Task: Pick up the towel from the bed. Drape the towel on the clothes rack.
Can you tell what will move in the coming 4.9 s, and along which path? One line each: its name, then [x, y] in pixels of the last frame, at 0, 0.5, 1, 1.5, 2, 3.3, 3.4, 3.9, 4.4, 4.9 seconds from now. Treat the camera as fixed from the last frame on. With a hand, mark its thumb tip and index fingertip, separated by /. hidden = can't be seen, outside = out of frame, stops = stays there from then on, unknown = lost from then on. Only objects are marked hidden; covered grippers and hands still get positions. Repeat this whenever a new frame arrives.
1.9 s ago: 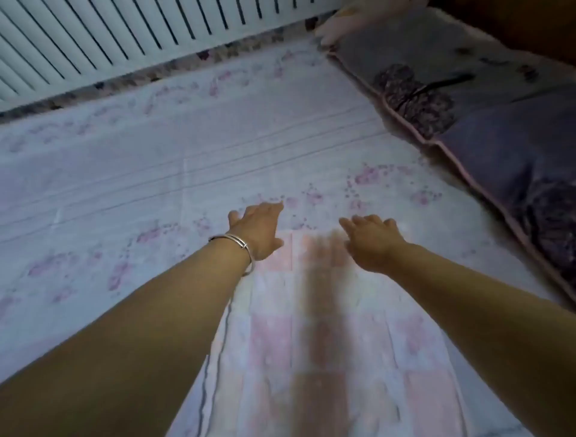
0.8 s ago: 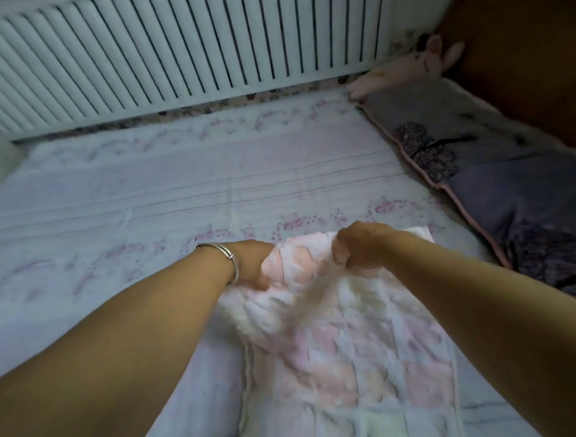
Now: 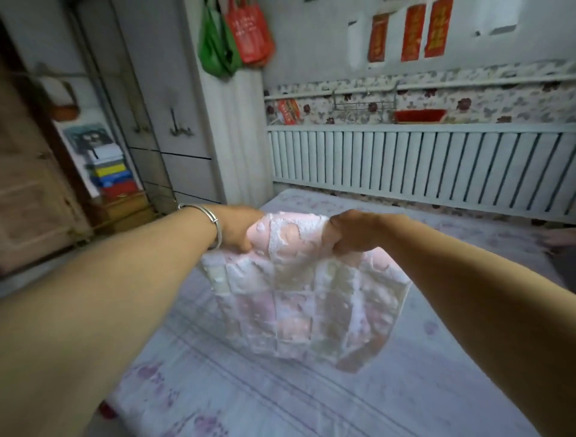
pink and white checkered towel: [304, 290] outside outside outside outside [69, 134] [72, 132] [95, 125] [94, 120] [91, 117]
left hand: [250, 249]/[269, 228] outside outside outside outside [56, 116]/[56, 113] [60, 114]/[59, 110] [70, 100]/[72, 99] [72, 95]/[74, 95] [84, 88]/[85, 95]
right hand: [331, 251]/[321, 248] [16, 235]/[33, 212] outside outside outside [75, 114]/[73, 114] [77, 113]/[75, 112] [91, 109]/[93, 109] [88, 99]/[89, 98] [87, 96]/[81, 92]

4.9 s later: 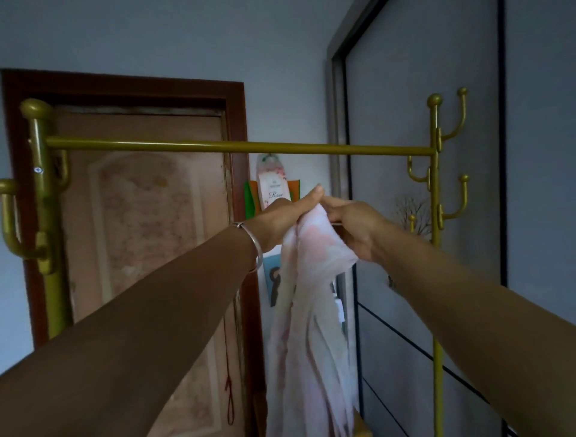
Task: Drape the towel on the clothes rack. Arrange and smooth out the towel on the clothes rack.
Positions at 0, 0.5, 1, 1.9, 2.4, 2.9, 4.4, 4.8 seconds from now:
pink and white checkered towel: [311, 329] [331, 315] [350, 304] [310, 304] [331, 275] [331, 238] [314, 230] [306, 219]
left hand: [326, 185]/[319, 212] [313, 198]/[310, 206] [326, 186]/[325, 207] [296, 199]/[294, 185] [286, 163]/[283, 158] [280, 141]/[271, 116] [328, 153]/[323, 153] [306, 104]/[297, 109]
right hand: [323, 219]/[309, 201] [304, 225]/[328, 190] [376, 205]/[372, 203] [323, 197]/[317, 185] [381, 166]/[382, 153] [381, 167]/[369, 152] [333, 172]/[336, 152] [362, 125]/[360, 127]

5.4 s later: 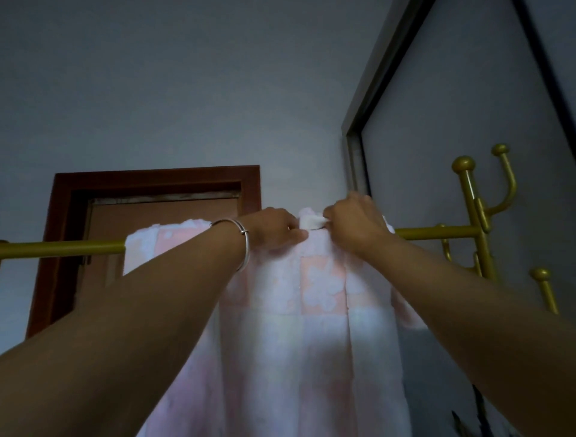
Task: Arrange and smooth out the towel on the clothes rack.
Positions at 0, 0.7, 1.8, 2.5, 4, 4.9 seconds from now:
pink and white checkered towel: [288, 338] [261, 349] [246, 327] [274, 349] [334, 340] [340, 340]
left hand: [308, 229]/[295, 238] [240, 258]/[245, 215] [204, 213]/[193, 229] [246, 218]/[247, 223] [369, 222]/[360, 221] [364, 227]/[361, 225]
right hand: [331, 217]/[328, 215] [238, 230]/[247, 235] [211, 202]/[221, 208] [314, 221]/[313, 221] [439, 226]/[437, 221] [427, 233]/[418, 224]

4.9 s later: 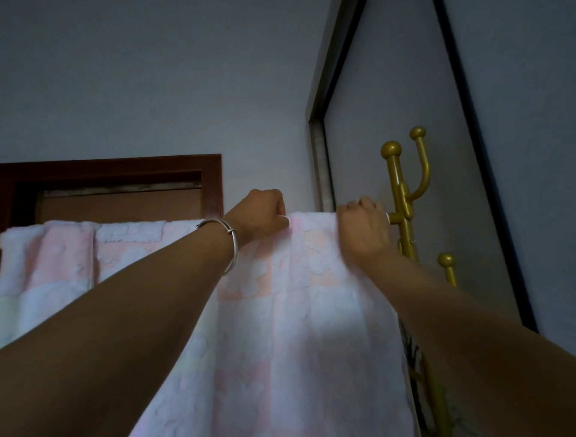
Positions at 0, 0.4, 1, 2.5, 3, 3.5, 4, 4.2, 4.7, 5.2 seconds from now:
pink and white checkered towel: [252, 333] [243, 338] [204, 349] [130, 364] [63, 367] [56, 364] [52, 355] [47, 354] [32, 360] [42, 362]
left hand: [281, 216]/[281, 213] [255, 214]/[252, 212] [143, 229]/[153, 218] outside/[13, 199] outside outside outside outside outside outside
right hand: [348, 220]/[342, 211] [347, 222]/[343, 220] [155, 222]/[159, 221] [114, 221]/[112, 218] [13, 232]/[36, 229] outside/[7, 243] [34, 220]/[11, 230] [13, 214]/[8, 230] outside outside

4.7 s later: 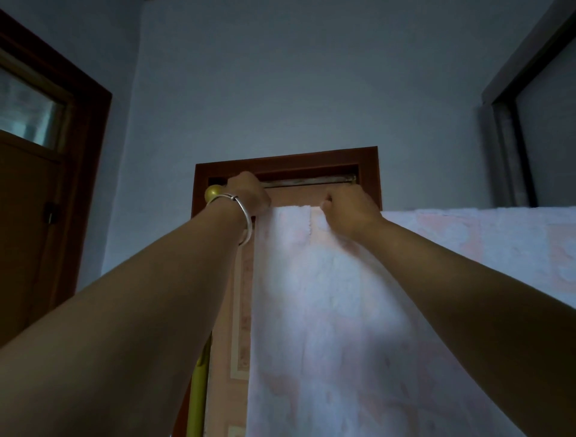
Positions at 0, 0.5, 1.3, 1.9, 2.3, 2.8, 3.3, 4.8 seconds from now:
pink and white checkered towel: [387, 329] [404, 332] outside outside outside [572, 404] outside outside
left hand: [259, 197]/[258, 204] [285, 195]/[278, 203] outside outside outside outside [402, 255]/[410, 210] [342, 237]/[348, 212]
right hand: [327, 199]/[330, 213] [325, 198]/[341, 225] outside outside outside outside [459, 264]/[461, 229] [453, 244]/[431, 201]

